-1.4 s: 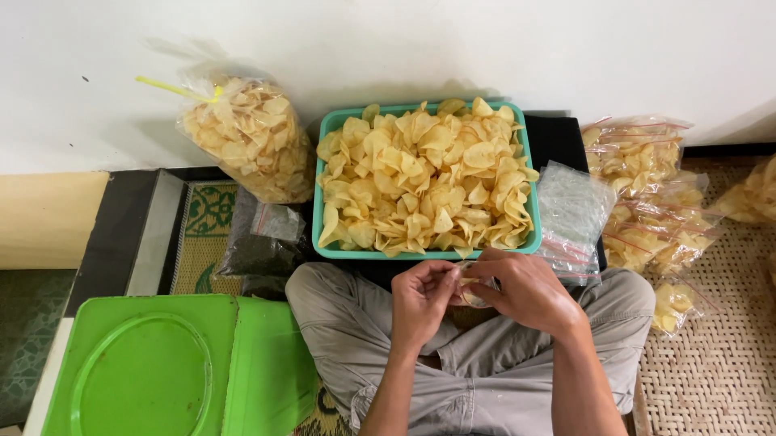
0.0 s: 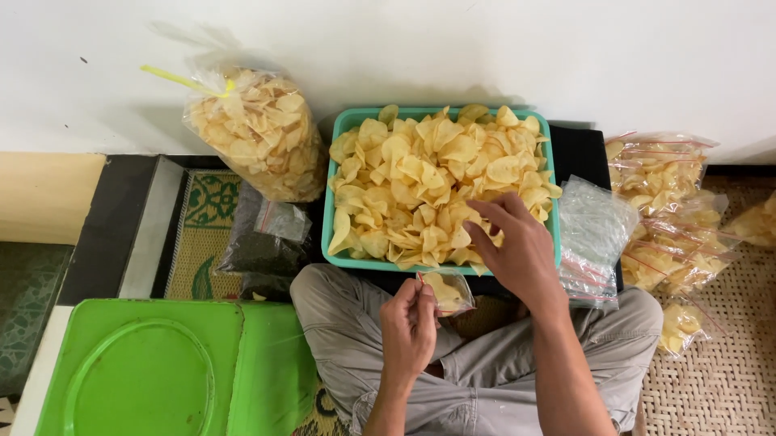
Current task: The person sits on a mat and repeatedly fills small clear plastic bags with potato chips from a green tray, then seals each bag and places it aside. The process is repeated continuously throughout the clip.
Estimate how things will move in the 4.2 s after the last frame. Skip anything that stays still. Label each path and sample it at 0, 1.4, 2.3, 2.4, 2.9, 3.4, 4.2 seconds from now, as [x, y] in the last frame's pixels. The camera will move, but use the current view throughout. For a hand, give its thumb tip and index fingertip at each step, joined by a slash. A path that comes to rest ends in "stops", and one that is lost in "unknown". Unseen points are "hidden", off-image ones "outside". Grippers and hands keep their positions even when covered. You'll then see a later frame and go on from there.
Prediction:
small clear zip bag of chips: [445, 293] [429, 272] [451, 279] [454, 279] [457, 278] [452, 272] [427, 252]
left hand: [430, 290]/[434, 311] [410, 279]/[417, 297] [455, 273]/[452, 299] [461, 276]/[459, 297] [453, 273]/[451, 302] [446, 267]/[438, 297] [408, 254]/[411, 278]
right hand: [468, 226]/[469, 204] [473, 248]/[482, 235] [460, 292]/[466, 286] [461, 290]/[467, 286] [465, 288]/[471, 280] [464, 285]/[472, 284] [468, 228]/[474, 229]

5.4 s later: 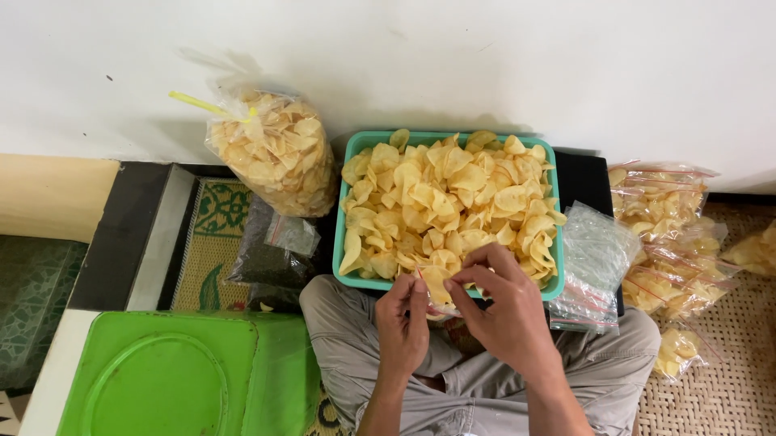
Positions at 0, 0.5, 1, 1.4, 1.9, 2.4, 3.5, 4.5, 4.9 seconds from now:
small clear zip bag of chips: [436, 291] [432, 291] [436, 290] [445, 297] [440, 291] [419, 278] [421, 279] [418, 275] [430, 281]
left hand: [422, 284]/[423, 309] [421, 284]/[416, 313] [424, 277]/[434, 294] [442, 284]/[454, 276] [432, 290]/[413, 305] [406, 275]/[404, 305] [403, 279]/[415, 297] [420, 279]/[419, 294] [425, 278]/[426, 304]
right hand: [446, 285]/[452, 280] [439, 298]/[440, 292] [454, 295]/[446, 289] [458, 298]/[454, 297] [453, 309]/[449, 285] [417, 231]/[424, 224] [446, 283]/[443, 276] [426, 288]/[431, 287] [441, 285]/[435, 274]

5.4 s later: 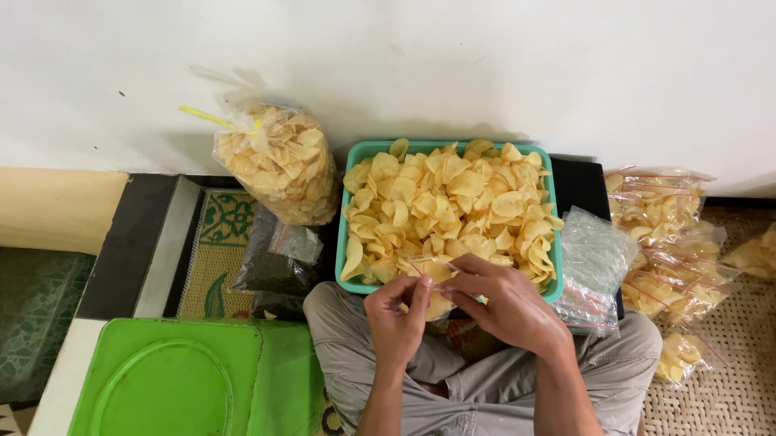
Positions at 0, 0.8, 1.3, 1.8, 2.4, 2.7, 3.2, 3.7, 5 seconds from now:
small clear zip bag of chips: [434, 289] [450, 305] [454, 305] [458, 310] [461, 311] [468, 320] [475, 334] [481, 338] [495, 337]
left hand: [429, 278]/[432, 302] [445, 283]/[457, 283] [464, 296]/[461, 275] [451, 288]/[454, 275] [437, 295]/[452, 285] [438, 302]/[452, 293] [454, 308]/[466, 297] [459, 308]/[474, 298] [493, 312]/[494, 313]
right hand: [446, 293]/[440, 291] [456, 304]/[442, 295] [476, 296]/[467, 291] [486, 293]/[484, 283] [504, 298]/[499, 293] [511, 309]/[508, 303] [503, 316]/[496, 301] [503, 309]/[502, 305] [504, 311]/[504, 310]

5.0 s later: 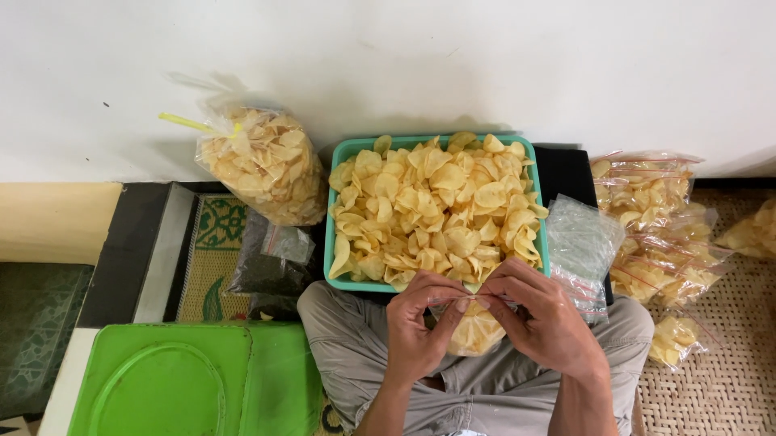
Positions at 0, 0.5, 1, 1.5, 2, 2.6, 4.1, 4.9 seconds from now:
small clear zip bag of chips: [472, 325] [467, 312] [468, 317] [463, 315] [452, 292] [453, 289] [452, 281] [453, 279]
left hand: [468, 300]/[470, 301] [457, 293]/[461, 290] [458, 294]/[469, 292] [458, 286]/[464, 289] [442, 271]/[445, 264] [443, 261]/[446, 260] [434, 253]/[440, 253] [436, 256]/[445, 256]
right hand: [480, 299]/[482, 297] [477, 300]/[471, 290] [477, 299]/[469, 294] [466, 291]/[465, 290] [472, 269]/[470, 268] [451, 262]/[450, 263] [469, 250]/[469, 258] [464, 258]/[465, 260]

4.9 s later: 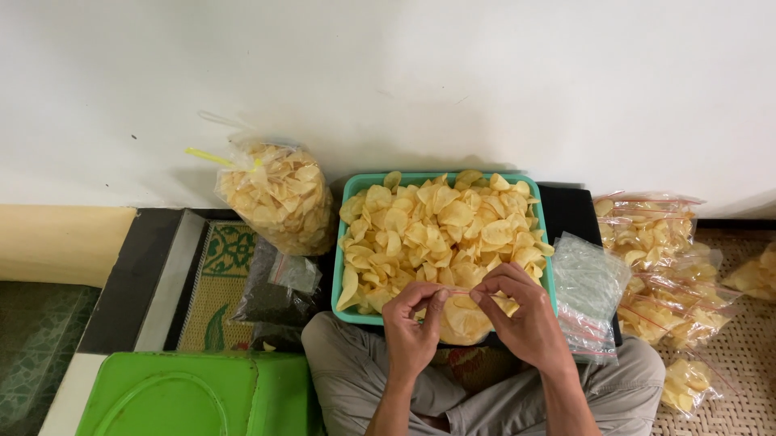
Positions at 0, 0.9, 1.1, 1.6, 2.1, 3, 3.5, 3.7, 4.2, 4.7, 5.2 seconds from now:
small clear zip bag of chips: [462, 316] [460, 313] [466, 307] [471, 297] [485, 276] [576, 270] [611, 277] [638, 310] [719, 380] stops
left hand: [446, 293]/[454, 292] [426, 278]/[433, 277] [444, 289]/[429, 259] [470, 300]/[453, 277] [497, 315]/[476, 290] [575, 299]/[578, 263] [611, 313]/[621, 277] [624, 326]/[636, 302] [613, 373]/[602, 336] [587, 357]/[590, 347] [587, 345]/[592, 339]
right hand: [473, 295]/[473, 296] [464, 329]/[468, 285] [474, 313]/[478, 295] [482, 327]/[494, 285] [509, 301]/[525, 272] [575, 298]/[590, 273] [602, 306]/[610, 288] [634, 324]/[644, 301] [614, 347]/[611, 330] [592, 359]/[591, 336] [614, 345]/[610, 338]

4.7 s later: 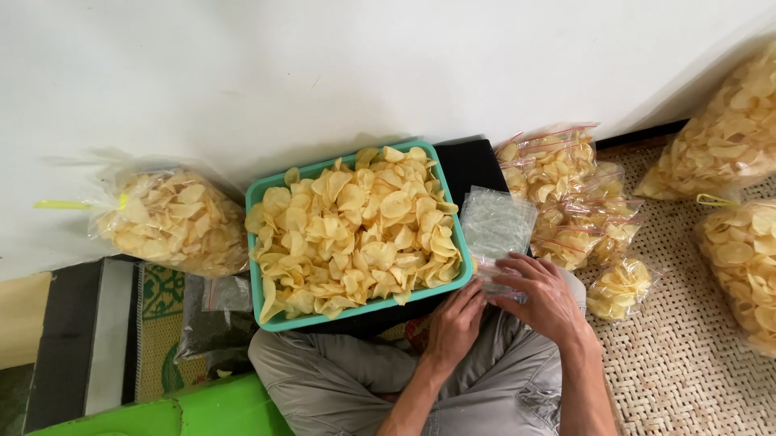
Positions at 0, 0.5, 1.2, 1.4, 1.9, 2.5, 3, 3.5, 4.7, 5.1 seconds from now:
small empty clear zip bag: hidden [493, 232] [500, 234] [502, 233] [499, 233] [494, 238] [410, 273] [338, 291] [326, 303] [328, 304]
left hand: [484, 301]/[485, 291] [479, 291]/[481, 284] [486, 304]/[489, 296] [496, 303]/[496, 282] [499, 305]/[488, 277] [510, 304]/[491, 265] [406, 321]/[417, 321] [325, 307]/[346, 307] [332, 309]/[345, 314] [331, 309]/[340, 322]
right hand: [492, 301]/[488, 280] [504, 284]/[501, 277] [507, 280]/[506, 277] [508, 275]/[510, 271] [501, 279]/[497, 270] [515, 269]/[510, 261] [416, 296]/[417, 294] [333, 327]/[327, 317] [351, 307]/[352, 314] [348, 306]/[351, 318]

